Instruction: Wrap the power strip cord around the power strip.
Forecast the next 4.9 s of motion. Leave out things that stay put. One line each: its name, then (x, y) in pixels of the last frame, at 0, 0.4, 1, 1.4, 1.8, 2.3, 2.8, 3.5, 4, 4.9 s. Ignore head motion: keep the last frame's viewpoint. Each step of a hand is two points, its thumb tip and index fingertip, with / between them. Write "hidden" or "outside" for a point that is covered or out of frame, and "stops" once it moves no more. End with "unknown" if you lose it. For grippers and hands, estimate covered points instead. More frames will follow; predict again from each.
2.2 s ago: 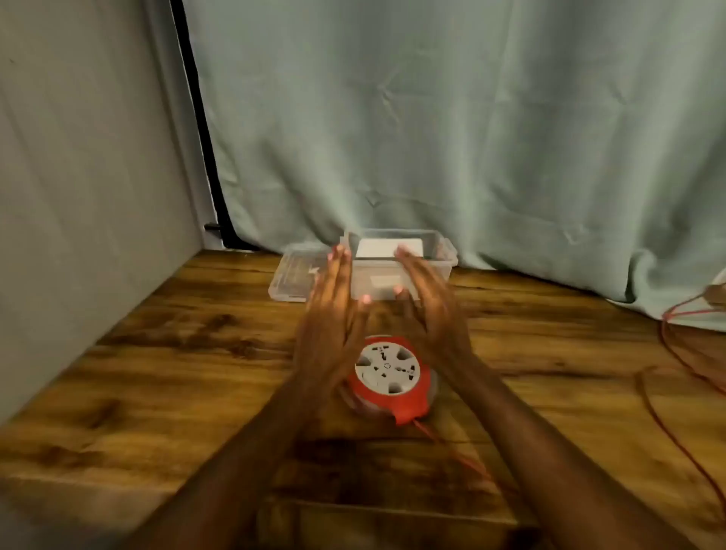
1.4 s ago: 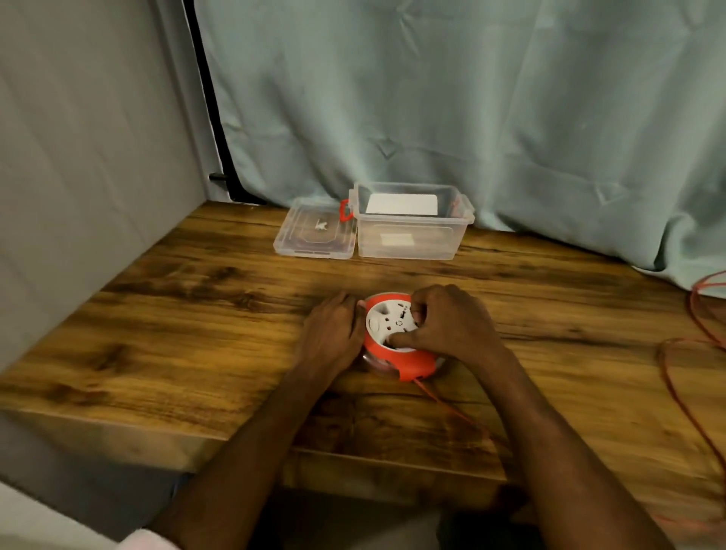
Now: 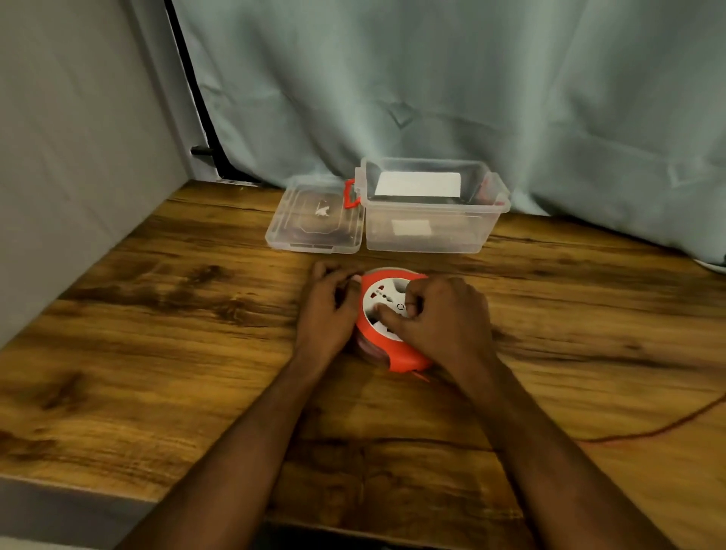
round orange and white power strip reel with cord: (397, 315) (402, 325) (398, 324) (398, 326) (403, 326) (397, 324) (401, 328) (401, 331) stops
left hand: (355, 275)/(359, 264) (357, 278)/(365, 266) (352, 277)/(360, 266) (352, 278)/(362, 265) (357, 279)/(365, 267) (353, 277)/(360, 267) (356, 279)/(365, 270) stops
right hand: (375, 309)/(417, 325) (415, 332)/(403, 290) (392, 338)/(417, 316) (381, 308)/(407, 314) (418, 337)/(403, 283) (387, 338)/(419, 318) (403, 311)/(404, 290) (395, 345)/(421, 316) (400, 328)/(401, 307) (388, 350)/(420, 319)

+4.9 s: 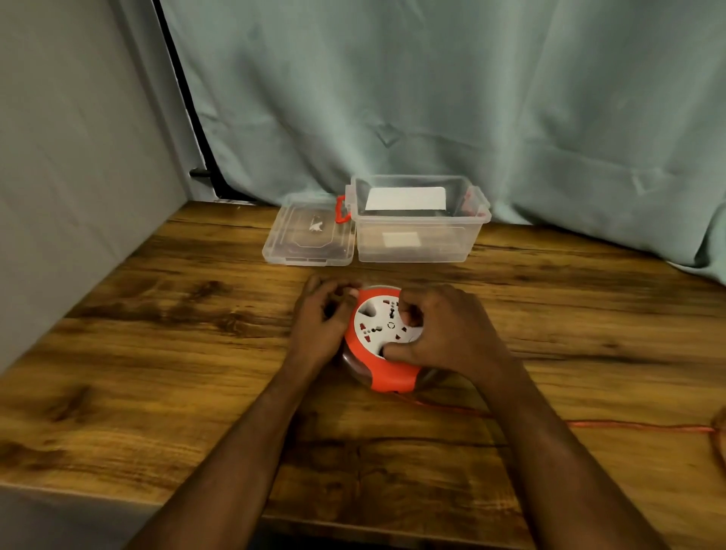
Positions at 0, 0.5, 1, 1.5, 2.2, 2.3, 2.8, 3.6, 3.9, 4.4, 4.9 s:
right hand: (380, 354)/(409, 325) (385, 318)/(394, 306) (403, 349)/(400, 286) (368, 329)/(410, 340) (402, 351)/(405, 285) (397, 353)/(406, 296) (375, 327)/(406, 334) (399, 354)/(406, 300) (384, 345)/(425, 330) (415, 341)/(395, 302) (395, 350)/(409, 301)

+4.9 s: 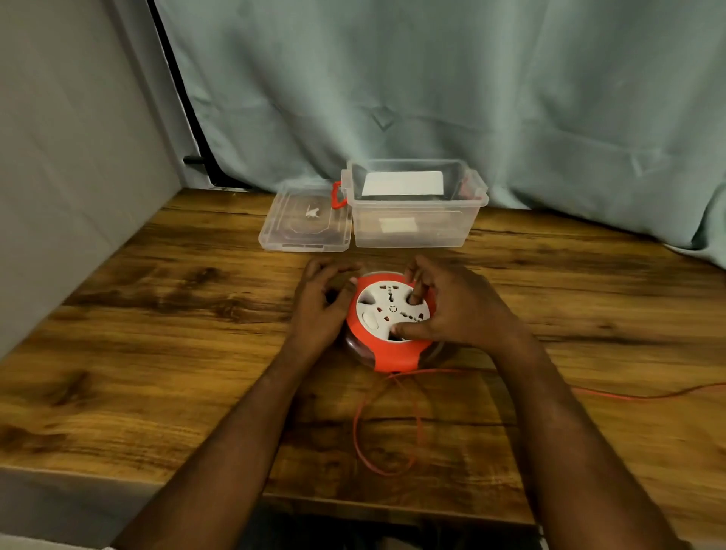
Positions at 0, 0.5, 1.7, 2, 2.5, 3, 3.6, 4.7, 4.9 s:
right hand: (392, 333)/(405, 285) (375, 312)/(405, 315) (368, 321)/(411, 325) (384, 305)/(391, 291) (408, 332)/(392, 274) (403, 341)/(396, 263) (380, 335)/(414, 312) (402, 342)/(397, 276) (381, 336)/(404, 308)

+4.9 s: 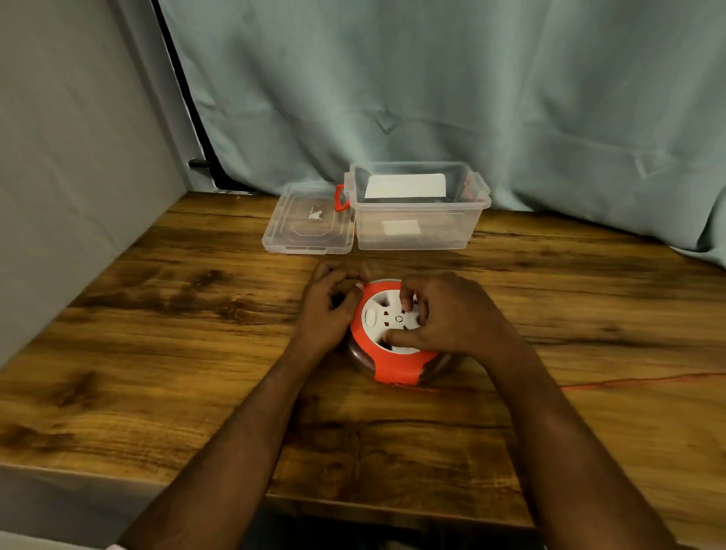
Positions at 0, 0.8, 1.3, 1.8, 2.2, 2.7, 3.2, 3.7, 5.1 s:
right hand: (383, 337)/(406, 310) (416, 335)/(387, 254) (393, 343)/(404, 297) (411, 326)/(396, 292) (405, 344)/(404, 270) (374, 320)/(419, 323) (416, 334)/(392, 295) (399, 343)/(408, 292) (393, 345)/(415, 314)

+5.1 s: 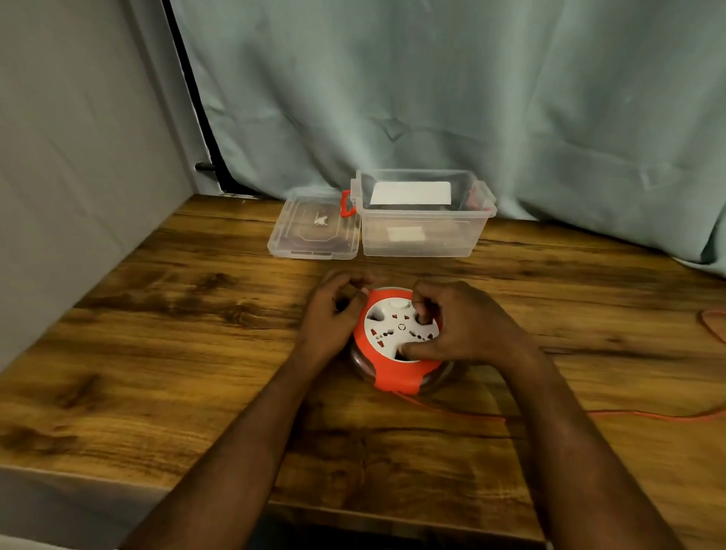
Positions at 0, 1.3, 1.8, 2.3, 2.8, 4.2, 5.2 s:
round orange and white power strip reel with cord: (402, 338) (402, 336) (398, 339) (404, 337) (404, 337) (403, 324) (411, 317)
left hand: (363, 288)/(372, 279) (365, 289)/(372, 280) (360, 289)/(369, 281) (367, 294)/(378, 281) (370, 294)/(380, 281) (372, 277)/(379, 271) (390, 270)/(388, 264)
right hand: (399, 353)/(422, 321) (395, 351)/(409, 310) (380, 344)/(415, 330) (374, 329)/(411, 332) (419, 343)/(404, 295) (416, 325)/(390, 295) (419, 332)/(439, 302)

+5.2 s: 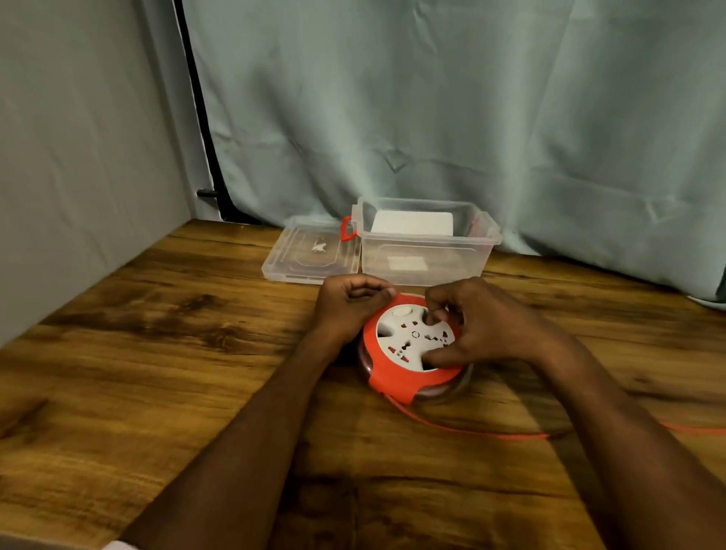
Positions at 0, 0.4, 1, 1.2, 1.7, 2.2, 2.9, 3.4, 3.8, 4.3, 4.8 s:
round orange and white power strip reel with cord: (414, 346) (413, 343) (410, 353) (409, 355) (409, 355) (413, 354) (414, 359) stops
left hand: (391, 294)/(389, 289) (388, 293)/(388, 289) (394, 298)/(394, 292) (394, 299)/(395, 284) (394, 299)/(396, 287) (390, 299)/(395, 289) (398, 303)/(400, 288) stops
right hand: (423, 361)/(445, 328) (402, 339)/(427, 333) (430, 362)/(412, 305) (418, 374)/(413, 308) (386, 355)/(438, 355) (431, 347)/(400, 319) (427, 370)/(412, 289) (386, 362)/(431, 357) (439, 359)/(401, 305) (432, 372)/(409, 291) (397, 374)/(435, 352)

